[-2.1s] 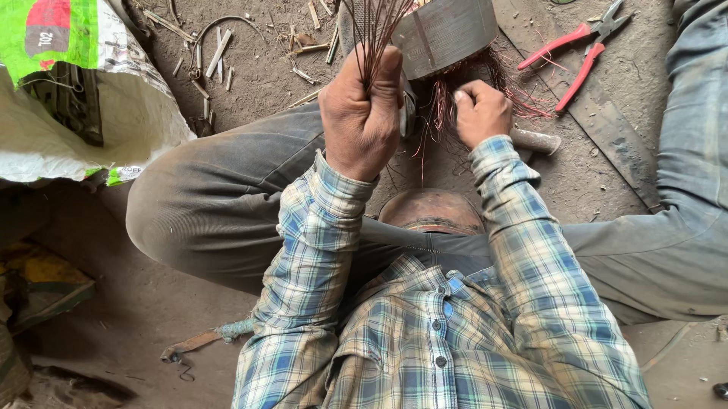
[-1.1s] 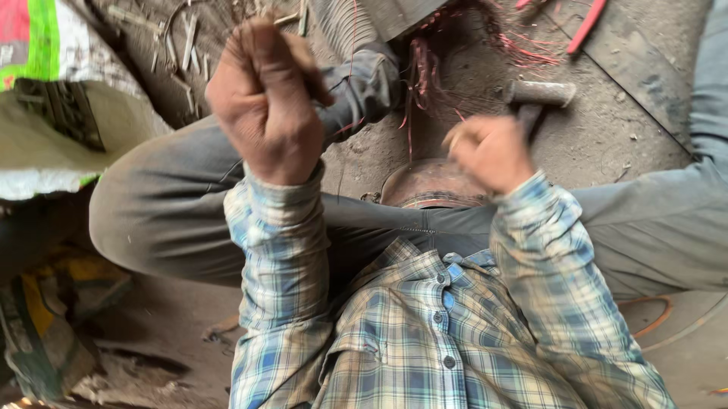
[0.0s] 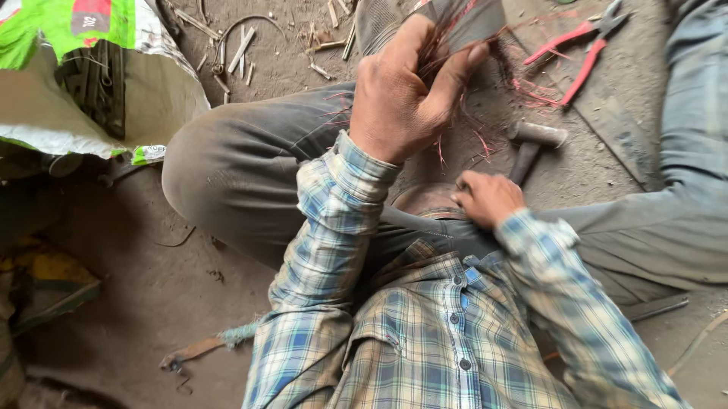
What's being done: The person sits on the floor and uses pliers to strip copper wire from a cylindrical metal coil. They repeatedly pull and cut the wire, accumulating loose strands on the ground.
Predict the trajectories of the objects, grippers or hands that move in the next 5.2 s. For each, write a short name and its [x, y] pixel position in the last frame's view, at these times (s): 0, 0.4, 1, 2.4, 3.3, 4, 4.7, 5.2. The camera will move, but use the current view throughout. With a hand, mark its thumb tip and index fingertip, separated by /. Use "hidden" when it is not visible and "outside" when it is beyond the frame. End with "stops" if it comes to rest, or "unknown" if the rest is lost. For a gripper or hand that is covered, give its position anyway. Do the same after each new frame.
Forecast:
bundle of copper wire strands: [444, 43] [585, 167] [580, 140] outside [601, 8] [550, 114] [507, 151] [466, 128]
left hand: [474, 47]/[441, 57] [558, 220]/[536, 169] [538, 133]/[552, 113] outside outside [598, 161]/[633, 40] [517, 140]/[507, 124] [466, 149]/[460, 144]
right hand: [456, 196]/[461, 188] [544, 261]/[557, 261] [627, 311]/[706, 303] [712, 13]/outside [602, 100]/outside [531, 140]/[518, 125] [478, 174]/[479, 174] [496, 143]/[501, 144]

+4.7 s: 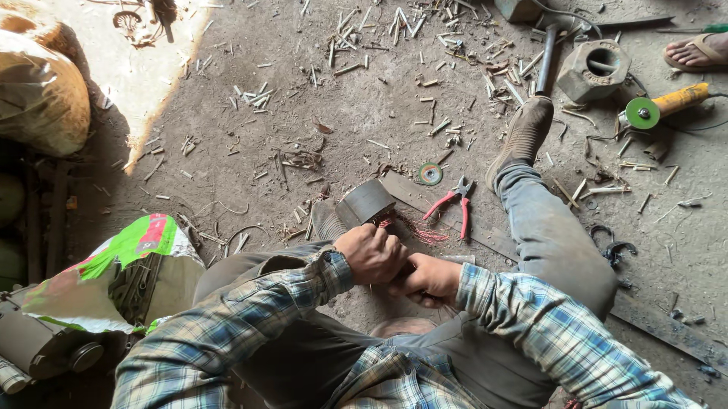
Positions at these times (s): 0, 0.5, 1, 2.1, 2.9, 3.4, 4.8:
grey cylindrical metal stator with copper windings: [366, 204] [366, 204] [366, 204] [366, 204] [366, 204] [366, 204] [390, 204]
bundle of copper wire strands: [404, 268] [379, 261] hidden [568, 270] [604, 403] hidden hidden
left hand: [397, 257]/[387, 249] [386, 276]/[384, 275] [413, 334]/[387, 356] [436, 330]/[480, 323] [321, 243]/[324, 235] [352, 217]/[347, 189] [385, 219]/[388, 197]
right hand: [393, 289]/[397, 290] [393, 265]/[397, 264] [392, 310]/[390, 306] [586, 277]/[589, 281] [633, 403]/[646, 397] unknown

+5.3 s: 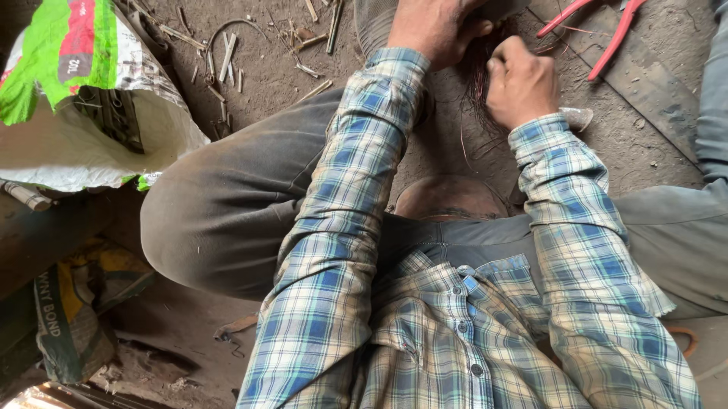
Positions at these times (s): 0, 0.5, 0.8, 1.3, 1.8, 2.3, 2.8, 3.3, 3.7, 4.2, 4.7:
grey cylindrical metal stator with copper windings: outside outside outside outside outside outside outside outside outside [447, 10] outside
red-handled pliers: [606, 14] [606, 14] [606, 14] [606, 14] [606, 14] [606, 14] [606, 14] outside outside [667, 97] [592, 86]
right hand: [492, 58]/[498, 61] [511, 64]/[513, 61] [515, 71]/[518, 66] [508, 54]/[510, 47] [506, 59]/[511, 51] [502, 64]/[502, 50] [569, 33]/[665, 7] [583, 44]/outside [657, 19]/outside [598, 115]/[663, 13] [586, 128]/[582, 91]

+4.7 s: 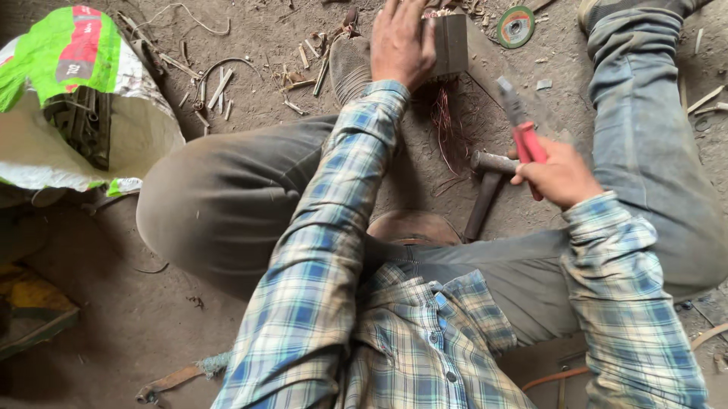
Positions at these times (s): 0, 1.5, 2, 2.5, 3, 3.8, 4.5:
grey cylindrical metal stator with copper windings: [435, 45] [433, 47] [428, 38] [415, 45] [434, 50] [423, 53] [429, 49]
red-handled pliers: [523, 131] [451, 135] [505, 235] [490, 152] [480, 128] [475, 125] [453, 136]
left hand: [433, 16]/outside [454, 41]/[447, 8] [444, 32]/outside [474, 34]/[487, 36] [435, 28]/[436, 22] [459, 22]/[456, 17] [457, 42]/[470, 10]
right hand: [521, 168]/[516, 142] [452, 169]/[465, 147] [496, 264]/[507, 234] [480, 195]/[478, 169] [496, 166]/[499, 116] [492, 166]/[497, 115] [449, 174]/[461, 134]

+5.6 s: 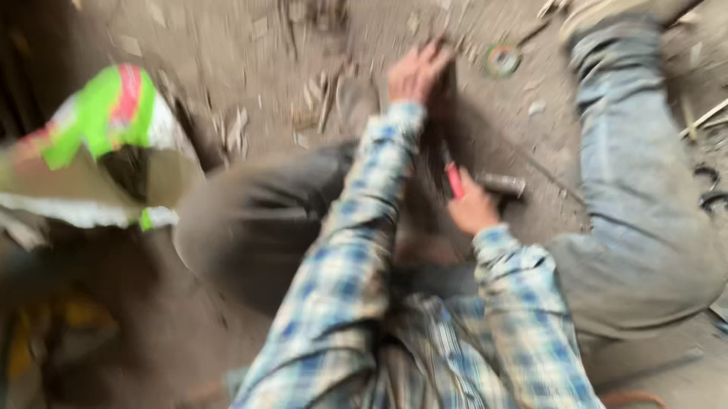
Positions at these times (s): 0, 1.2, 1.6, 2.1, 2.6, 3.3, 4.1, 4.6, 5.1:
grey cylindrical metal stator with copper windings: [427, 77] [413, 96] [413, 96] [413, 96] [413, 96] [413, 96] [413, 96] [413, 96] [422, 84]
red-handled pliers: [452, 170] [460, 165] [456, 164] [461, 160] [459, 160] [456, 162] [461, 156] [460, 155] [434, 164]
left hand: [440, 72]/[448, 49] [411, 132]/[406, 134] [419, 146]/[413, 149] [408, 129]/[401, 127] [421, 148]/[400, 127] [433, 147]/[430, 149] [443, 151]/[437, 149] [435, 138]/[433, 136] [435, 83]/[439, 54]
right hand: [453, 203]/[458, 162] [468, 200]/[469, 156] [465, 199]/[465, 156] [467, 194]/[467, 152] [466, 197]/[464, 154] [464, 198]/[458, 157] [465, 193]/[455, 167] [464, 189]/[461, 180] [430, 195]/[437, 167]

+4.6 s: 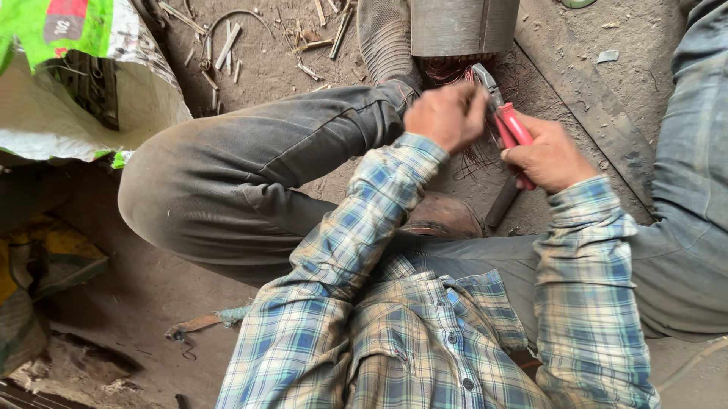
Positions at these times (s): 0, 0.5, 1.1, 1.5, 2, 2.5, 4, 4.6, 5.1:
grey cylindrical metal stator with copper windings: [463, 25] [474, 10] outside [484, 9] [470, 11] [464, 21] stops
red-handled pliers: [504, 112] [466, 118] [493, 249] [531, 206] [511, 146] [510, 122] [508, 118] stops
left hand: [477, 88]/[473, 84] [488, 10]/outside outside outside outside [438, 46]/[433, 41] [480, 81]/[465, 79] [479, 75]/[463, 76] [477, 72]/[462, 76]
right hand: [501, 156]/[498, 144] [455, 155]/[468, 121] [480, 281]/[489, 244] [505, 247]/[514, 203] [500, 189]/[498, 158] [509, 167]/[523, 113] [508, 158]/[513, 111] [522, 158]/[530, 110] [517, 160]/[524, 111]

